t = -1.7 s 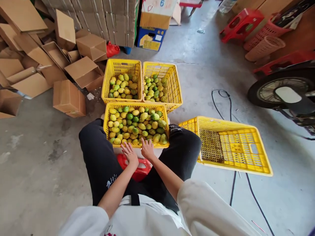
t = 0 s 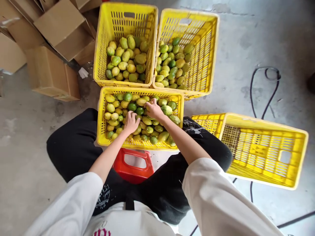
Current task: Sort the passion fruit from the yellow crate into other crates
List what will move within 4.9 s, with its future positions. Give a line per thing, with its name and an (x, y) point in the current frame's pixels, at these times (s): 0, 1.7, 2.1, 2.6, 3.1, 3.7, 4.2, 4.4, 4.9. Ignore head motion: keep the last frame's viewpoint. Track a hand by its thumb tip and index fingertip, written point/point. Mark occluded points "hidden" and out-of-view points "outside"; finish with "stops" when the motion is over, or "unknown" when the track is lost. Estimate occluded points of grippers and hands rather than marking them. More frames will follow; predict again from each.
large bumpy yellow fruit: hidden (121, 105) (134, 87) (150, 84) (144, 92) (141, 87) (141, 82) (140, 85) (141, 79)
small yellow fruit: hidden (155, 95) (161, 87) (175, 89) (169, 93) (168, 90) (168, 84) (166, 90) (165, 83)
left hand: (137, 118)/(135, 116) (124, 104)/(120, 101) (132, 84)/(140, 80) (143, 70)/(158, 77) (141, 68)/(155, 83) (138, 70)/(151, 74) (133, 66)/(149, 68) (136, 67)/(148, 72) (135, 64)/(149, 69)
right hand: (149, 111)/(144, 106) (152, 85)/(154, 84) (166, 79)/(168, 78) (176, 74)/(170, 79) (166, 84)/(165, 85) (167, 84)/(164, 82) (174, 71)/(164, 72) (166, 77)/(162, 79) (171, 74)/(165, 72)

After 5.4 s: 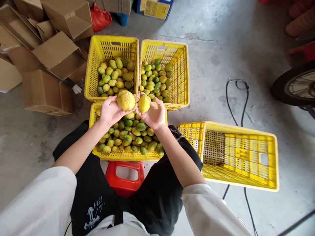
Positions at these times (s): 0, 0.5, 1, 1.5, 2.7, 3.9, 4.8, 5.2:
large bumpy yellow fruit: (126, 101) (128, 106) (125, 98) (125, 99) (128, 107) (120, 98) (127, 104) (128, 101)
left hand: (117, 93)/(128, 89) (126, 96)/(131, 96) (119, 90)/(127, 91) (118, 96)/(127, 90) (124, 95)/(130, 97) (114, 88)/(125, 90) (122, 94)/(130, 94) (123, 92)/(129, 91)
right hand: (151, 96)/(144, 93) (144, 103)/(146, 92) (151, 95)/(149, 94) (153, 98)/(149, 92) (147, 96)/(146, 97) (143, 99)/(144, 97) (143, 98)/(144, 98) (151, 94)/(146, 97)

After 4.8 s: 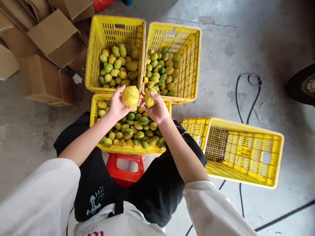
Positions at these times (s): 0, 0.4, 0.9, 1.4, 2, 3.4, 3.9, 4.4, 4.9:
right hand: (148, 90)/(149, 90) (157, 85)/(151, 88) (157, 87)/(152, 89) (154, 87)/(150, 91) (150, 91)/(151, 91) (154, 89)/(156, 91) (164, 83)/(155, 87) (156, 86)/(153, 88) (157, 85)/(152, 87)

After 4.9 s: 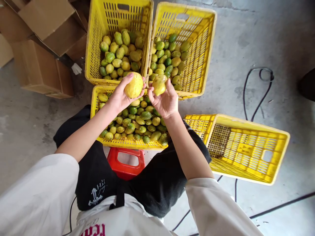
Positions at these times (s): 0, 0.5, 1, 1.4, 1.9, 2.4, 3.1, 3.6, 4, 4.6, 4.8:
large bumpy yellow fruit: (133, 85) (138, 85) (135, 90) (126, 84) (133, 89) (133, 88) (134, 82) (134, 89) (134, 81) (137, 92) (132, 86)
small yellow fruit: (159, 85) (156, 87) (156, 90) (155, 87) (152, 92) (153, 89) (162, 91) (148, 97) (157, 95) (147, 99) (154, 98)
left hand: (132, 73)/(140, 75) (133, 75)/(140, 75) (128, 79)/(138, 79) (122, 71)/(125, 75) (127, 76)/(137, 80) (133, 73)/(138, 79) (130, 72)/(136, 75) (126, 76)/(137, 80) (131, 71)/(135, 74) (132, 80)/(137, 83) (131, 74)/(132, 79)
right hand: (164, 76)/(158, 78) (167, 75)/(155, 79) (157, 79)/(152, 83) (161, 77)/(153, 80) (157, 79)/(150, 86) (155, 80)/(151, 82) (163, 81)/(164, 81) (149, 89)/(150, 89) (155, 84)/(157, 86) (145, 94)/(148, 93) (151, 87)/(155, 89)

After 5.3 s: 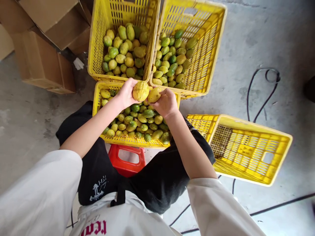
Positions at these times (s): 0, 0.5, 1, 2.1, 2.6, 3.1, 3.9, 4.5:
large bumpy yellow fruit: (141, 91) (140, 90) (138, 88) (137, 73) (139, 85) (139, 81) (134, 68) (136, 77)
small yellow fruit: (154, 96) (172, 87) (165, 87) (166, 86) (159, 91) (165, 90) (166, 94) (163, 91)
left hand: (140, 79)/(145, 82) (142, 78)/(143, 81) (134, 74)/(138, 77) (130, 60)/(135, 64) (143, 67)/(142, 74) (141, 66)/(144, 74) (122, 59)/(133, 58) (126, 69)/(136, 67)
right hand: (156, 90)/(156, 86) (173, 77)/(171, 80) (172, 75)/(165, 78) (165, 76)/(165, 79) (156, 82)/(157, 83) (165, 81)/(166, 80) (167, 78)/(167, 79) (171, 77)/(166, 83)

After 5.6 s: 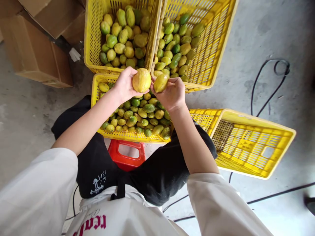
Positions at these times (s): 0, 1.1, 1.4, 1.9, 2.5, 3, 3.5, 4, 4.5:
large bumpy yellow fruit: (141, 81) (136, 72) (133, 76) (134, 79) (139, 80) (124, 51) hidden hidden hidden
small yellow fruit: (160, 83) (159, 89) (162, 87) (162, 87) (163, 87) (187, 54) hidden hidden hidden
left hand: (137, 68)/(144, 72) (128, 61)/(134, 62) (130, 60)/(131, 69) (131, 61)/(134, 68) (141, 64)/(140, 70) (100, 50)/(121, 48) (111, 48)/(120, 42) (114, 52)/(118, 46) (106, 53)/(121, 50)
right hand: (167, 66)/(161, 76) (157, 76)/(160, 81) (155, 77)/(161, 81) (159, 74)/(162, 78) (160, 75)/(157, 82) (198, 60)/(185, 59) (167, 73)/(166, 72) (179, 62)/(162, 73) (176, 63)/(161, 72)

